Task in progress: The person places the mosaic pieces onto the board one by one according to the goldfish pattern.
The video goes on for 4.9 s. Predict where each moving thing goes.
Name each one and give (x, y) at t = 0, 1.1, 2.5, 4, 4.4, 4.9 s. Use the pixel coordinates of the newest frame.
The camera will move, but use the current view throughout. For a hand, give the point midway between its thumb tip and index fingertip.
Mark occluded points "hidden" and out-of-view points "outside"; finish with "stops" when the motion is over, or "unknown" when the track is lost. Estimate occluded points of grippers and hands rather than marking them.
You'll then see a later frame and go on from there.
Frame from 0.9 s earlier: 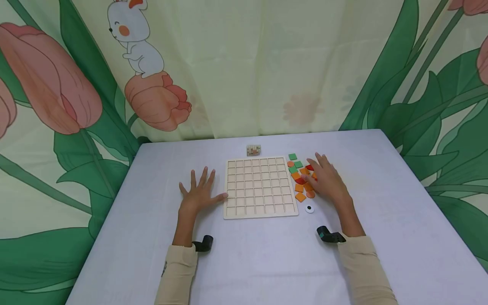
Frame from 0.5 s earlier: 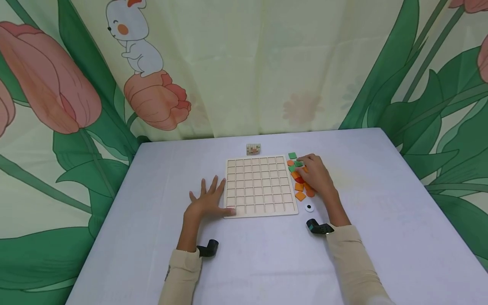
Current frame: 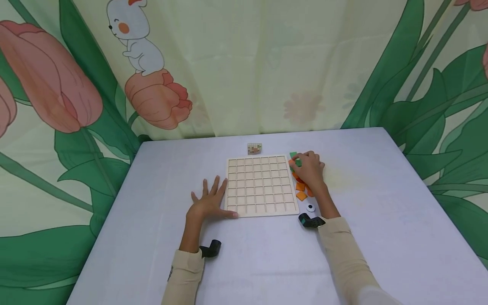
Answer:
round peach-orange mosaic piece: (292, 162) (293, 158) (239, 175) (232, 176) stops
right hand: (295, 161) (296, 157) (240, 174) (234, 175) stops

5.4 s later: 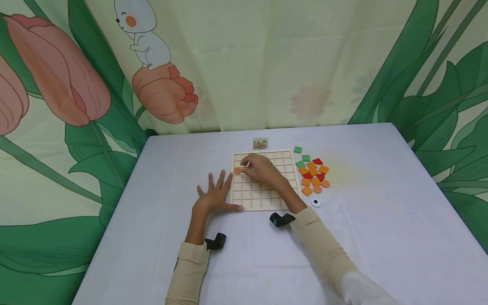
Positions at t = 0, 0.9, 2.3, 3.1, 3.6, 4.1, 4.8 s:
right hand: (244, 168) (284, 168) (325, 180) (329, 188) stops

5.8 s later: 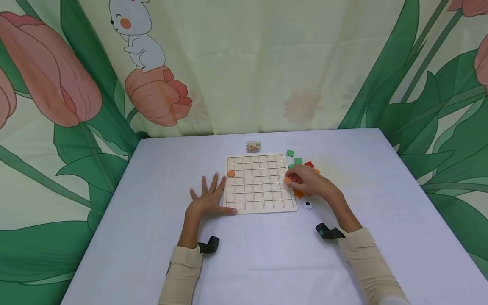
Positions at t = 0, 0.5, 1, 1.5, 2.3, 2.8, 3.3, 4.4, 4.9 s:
round peach-orange mosaic piece: (288, 180) (273, 182) (258, 184) (242, 186) (231, 188) stops
right hand: (289, 182) (274, 184) (258, 186) (243, 187) (233, 189) (233, 189) (234, 188) (250, 176) (278, 166)

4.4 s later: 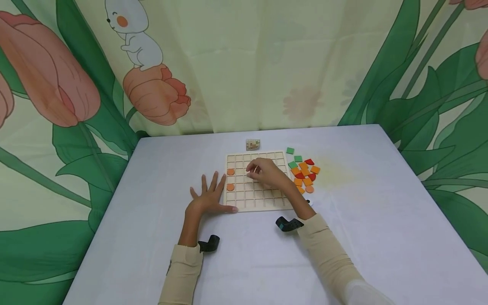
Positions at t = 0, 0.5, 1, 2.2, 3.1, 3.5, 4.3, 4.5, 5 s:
red quarter-circle mosaic piece: (300, 176) (300, 176) (300, 176) (299, 175) (298, 173) (298, 174) (298, 173) (295, 171) (282, 169)
right hand: (250, 174) (277, 164) (297, 171) (304, 176) (300, 177) (299, 176) (301, 175) (299, 173) (284, 169)

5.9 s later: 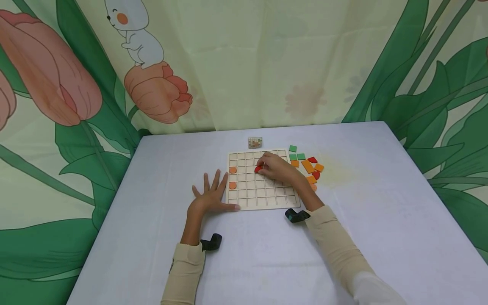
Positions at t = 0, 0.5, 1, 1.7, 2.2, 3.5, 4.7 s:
right hand: (260, 170) (254, 169) (253, 170) (252, 170) (252, 170) (258, 168) (296, 165)

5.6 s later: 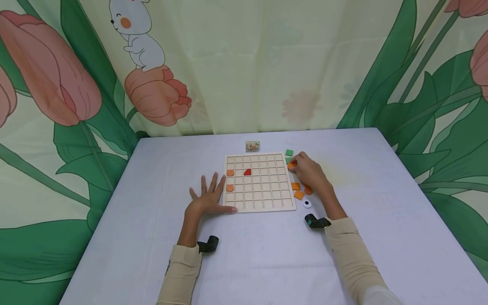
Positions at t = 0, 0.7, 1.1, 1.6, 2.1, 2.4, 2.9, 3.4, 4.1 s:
orange square mosaic piece: (291, 166) (276, 169) (264, 173) (253, 177) (248, 179) stops
right hand: (294, 166) (277, 170) (266, 174) (252, 177) (248, 179) stops

